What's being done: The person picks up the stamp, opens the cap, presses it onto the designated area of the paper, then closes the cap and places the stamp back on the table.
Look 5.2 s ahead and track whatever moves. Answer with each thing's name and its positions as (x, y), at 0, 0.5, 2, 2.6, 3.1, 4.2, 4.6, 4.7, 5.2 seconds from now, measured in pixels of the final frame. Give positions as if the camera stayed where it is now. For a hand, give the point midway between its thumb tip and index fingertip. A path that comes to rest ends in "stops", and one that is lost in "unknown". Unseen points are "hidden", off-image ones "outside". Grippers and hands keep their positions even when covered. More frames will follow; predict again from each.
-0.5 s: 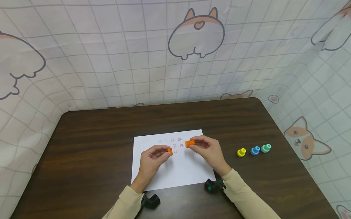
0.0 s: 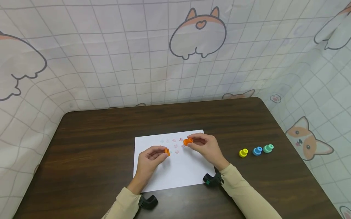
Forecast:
orange stamp body: (188, 142) (186, 145) (185, 149) (184, 148) (184, 149) (184, 148) (187, 144) (188, 142) (191, 138)
right hand: (187, 140) (185, 144) (183, 148) (182, 148) (182, 148) (182, 148) (186, 143) (187, 141) (190, 137)

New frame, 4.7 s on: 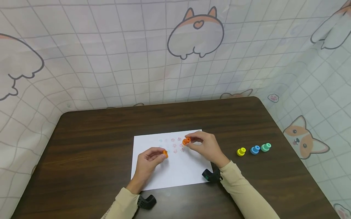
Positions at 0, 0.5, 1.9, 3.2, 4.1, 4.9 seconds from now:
orange stamp body: (186, 141) (189, 137) (184, 145) (183, 147) (204, 145) (218, 149)
orange stamp cap: (166, 153) (171, 149) (177, 148) (178, 150) hidden hidden
left hand: (165, 152) (170, 148) (178, 145) (177, 148) (160, 150) (138, 152)
right hand: (185, 141) (188, 137) (183, 144) (181, 147) (202, 144) (216, 148)

